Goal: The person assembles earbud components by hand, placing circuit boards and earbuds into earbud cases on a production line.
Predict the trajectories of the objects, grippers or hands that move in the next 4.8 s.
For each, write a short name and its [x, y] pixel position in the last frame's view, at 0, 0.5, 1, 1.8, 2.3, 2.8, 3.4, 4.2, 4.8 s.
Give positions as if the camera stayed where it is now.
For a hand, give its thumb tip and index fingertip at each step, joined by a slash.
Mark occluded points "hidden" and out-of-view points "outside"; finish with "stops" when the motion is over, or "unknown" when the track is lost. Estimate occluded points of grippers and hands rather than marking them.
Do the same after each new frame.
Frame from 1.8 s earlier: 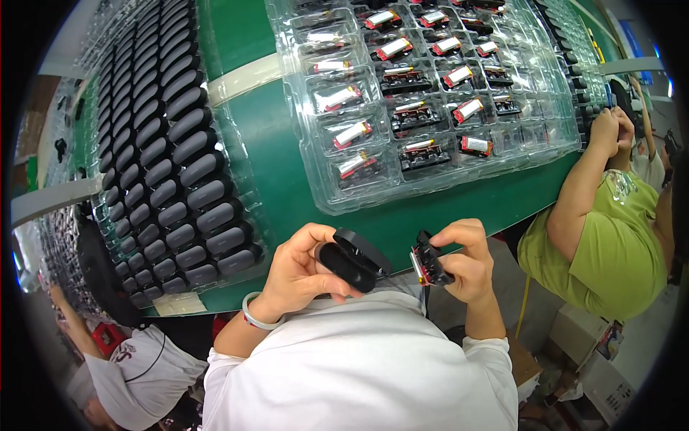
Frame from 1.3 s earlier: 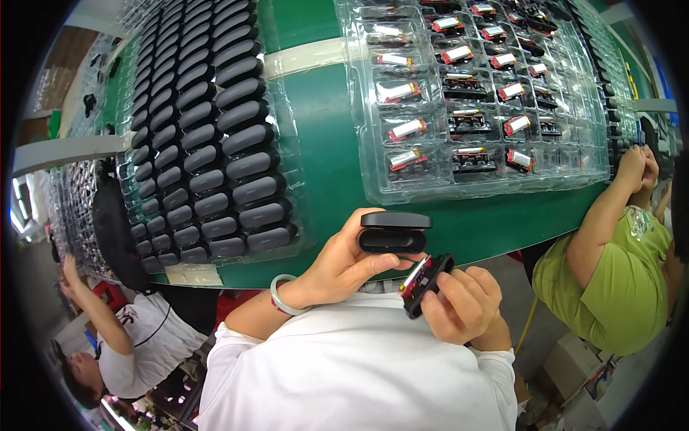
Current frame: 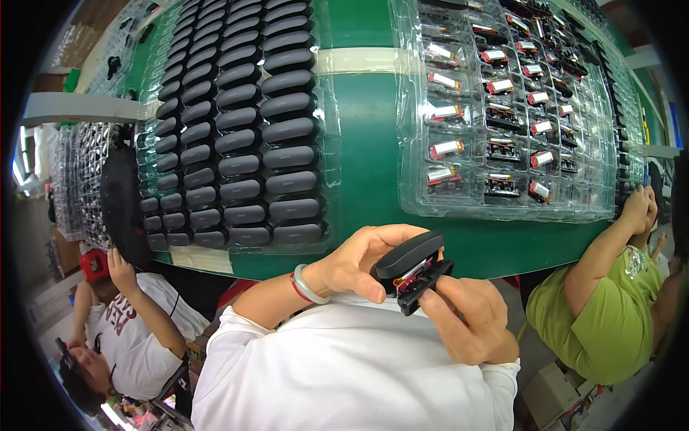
black earbud case shell: [407, 259] [409, 262] [410, 266] [411, 249] [413, 233] [414, 275] [413, 256] [382, 253] hidden
black circuit board insert with battery: [423, 284] [415, 285] [411, 286] [395, 266] [423, 247] hidden hidden hidden hidden
right hand: [431, 301]/[424, 290] [423, 300]/[416, 287] [421, 300]/[413, 287] [415, 284]/[408, 266] [443, 290]/[480, 237] [427, 277]/[434, 245] [421, 265]/[418, 236] [404, 266]/[410, 234] [377, 261]/[373, 238]

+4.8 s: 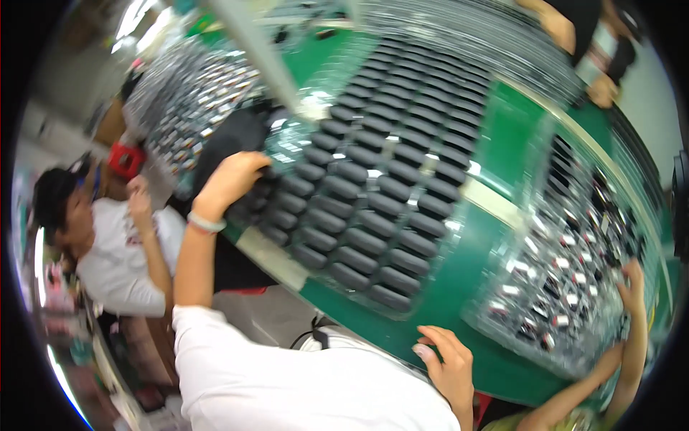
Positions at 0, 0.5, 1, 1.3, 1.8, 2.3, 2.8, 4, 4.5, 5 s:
black earbud case shell: hidden [560, 152] [550, 123] [546, 115] [438, 289] [432, 354] [447, 347] [445, 364] stops
black circuit board insert with battery: hidden [573, 220] [573, 220] [558, 218] [545, 333] [475, 362] [484, 364] [471, 407] [459, 373] [452, 373]
left hand: [255, 176]/[265, 164] [523, 129]/[523, 122] [549, 118]/[549, 115] [542, 109]/[544, 117] [425, 283]/[443, 271] [423, 355]/[440, 336] [440, 353]/[450, 333] [433, 375]/[468, 363] [427, 375]/[468, 358] [424, 381]/[467, 359]
right hand: [422, 345]/[428, 328] [412, 356]/[418, 337] [548, 311]/[552, 299] [559, 224]/[561, 220] [545, 341]/[537, 333] [472, 375]/[473, 373] [471, 382]/[476, 374] [443, 399]/[452, 408] [445, 386]/[451, 382] [444, 385]/[450, 377]

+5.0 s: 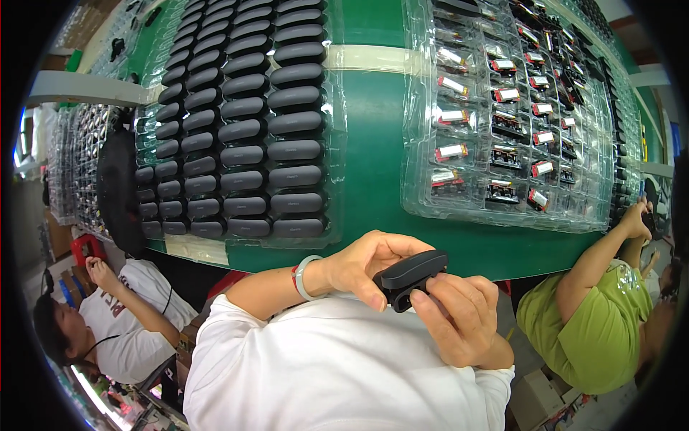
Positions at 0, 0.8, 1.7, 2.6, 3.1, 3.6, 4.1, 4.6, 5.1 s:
black earbud case shell: [411, 274] [413, 270] [411, 279] [413, 272] [418, 275] [420, 256] [413, 253] [420, 225] [412, 276]
black circuit board insert with battery: [411, 295] [415, 292] [403, 301] [421, 294] [406, 293] [406, 272] [396, 269] [429, 238] [427, 245]
left hand: [379, 314]/[439, 259] [378, 311]/[440, 261] [372, 319]/[439, 265] [376, 310]/[444, 264] [381, 312]/[446, 265] [388, 289]/[446, 252] [367, 279]/[442, 251] [399, 228]/[421, 221] [395, 266]/[416, 237]
right hand: [419, 305]/[417, 296] [421, 304]/[416, 298] [416, 309]/[412, 301] [426, 308]/[422, 303] [424, 304]/[419, 292] [432, 279]/[427, 268] [415, 287]/[407, 269] [432, 293]/[457, 281] [427, 276]/[438, 245]

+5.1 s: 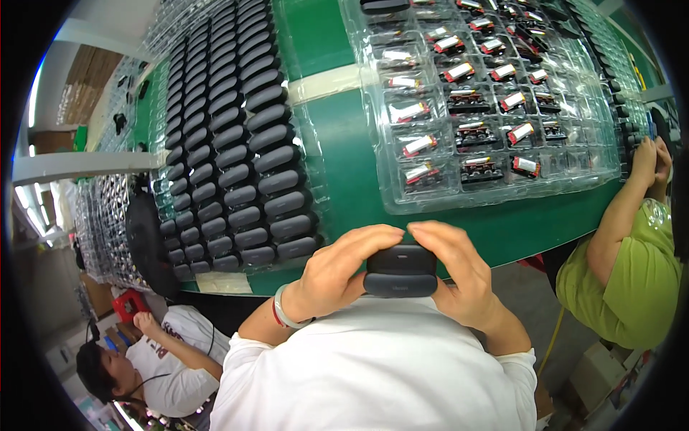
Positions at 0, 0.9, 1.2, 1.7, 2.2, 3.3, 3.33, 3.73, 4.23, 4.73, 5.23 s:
black earbud case shell: [401, 270] [398, 240] [375, 245] [232, 235] hidden hidden hidden hidden hidden hidden hidden
black earbud case shell: hidden hidden hidden hidden hidden outside outside outside outside [307, 199] [365, 269]
black circuit board insert with battery: [448, 43] [448, 43] [448, 43] [448, 43] [448, 43] [448, 43] [448, 43] [448, 43] [445, 44] [476, 235] [462, 229]
left hand: [385, 264]/[393, 233] [387, 268]/[393, 238] [374, 254]/[385, 239] [258, 252]/[248, 228] [170, 222]/[171, 206] outside outside outside outside [294, 198]/[325, 163] [353, 272]/[376, 233]
right hand: [421, 269]/[414, 235] [436, 257]/[405, 237] [451, 302]/[418, 214] [362, 280]/[352, 222] [352, 297]/[323, 281] [578, 317]/[552, 277] [586, 305]/[571, 267] [499, 88]/[492, 65] [458, 43]/[451, 35] [495, 226]/[482, 207] [470, 242]/[482, 234]

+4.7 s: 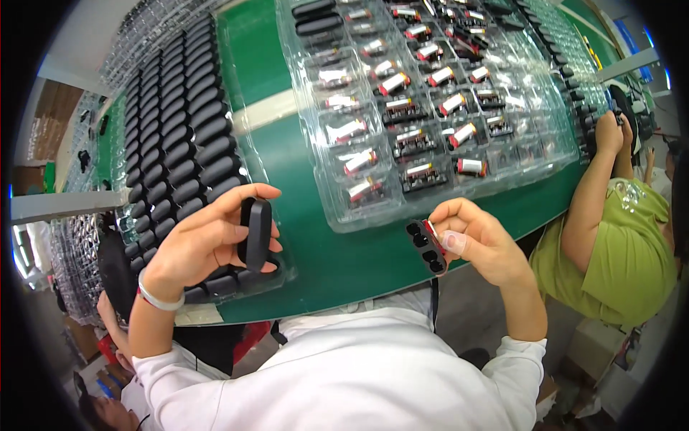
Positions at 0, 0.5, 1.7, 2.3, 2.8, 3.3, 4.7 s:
black earbud case shell: [255, 233] [322, 291] [353, 280] [377, 270] [359, 290] [352, 284] [374, 291]
black circuit board insert with battery: [427, 247] [418, 240] [421, 286] [409, 309] [410, 310] [387, 305] [371, 316]
left hand: [245, 232]/[272, 194] [310, 295]/[330, 255] [353, 297]/[355, 259] [353, 298]/[391, 250] [313, 328]/[397, 274] [333, 331]/[381, 266] [347, 343]/[395, 276]
right hand: [446, 236]/[431, 219] [427, 251]/[439, 242] [424, 294]/[420, 296] [384, 316]/[392, 317] [377, 315]/[387, 320] [396, 317]/[384, 312] [391, 317]/[370, 310]

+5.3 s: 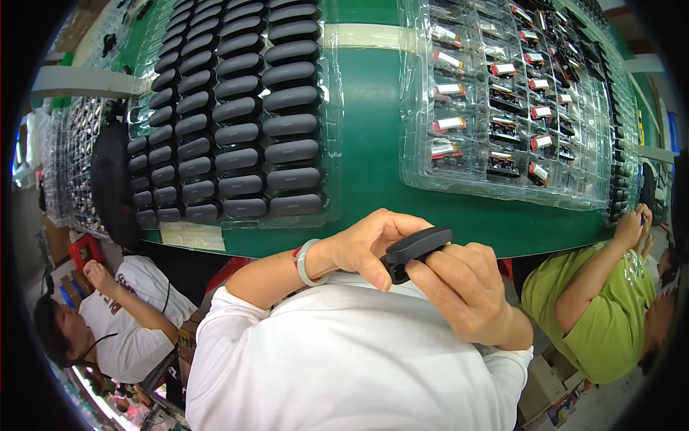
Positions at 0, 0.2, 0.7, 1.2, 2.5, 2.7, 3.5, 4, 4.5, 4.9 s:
black earbud case shell: [417, 249] [412, 240] [418, 256] [417, 269] [412, 228] [418, 226] [151, 114] hidden hidden hidden
black circuit board insert with battery: [399, 270] [394, 261] hidden hidden hidden [411, 229] hidden hidden hidden hidden
left hand: [384, 293]/[443, 242] [374, 283]/[442, 236] [401, 296]/[441, 223] [398, 264]/[423, 222] [395, 244]/[398, 224] [402, 244]/[401, 221] [155, 132]/[153, 110] [128, 112]/[135, 88] outside outside
right hand: [426, 286]/[414, 267] [421, 277]/[412, 257] [412, 277]/[415, 229] [430, 262]/[445, 229] [506, 286]/[445, 210] [475, 214]/[426, 212] [394, 229]/[388, 207] [430, 282]/[401, 276] [582, 344]/[571, 332] [615, 113]/[606, 90]

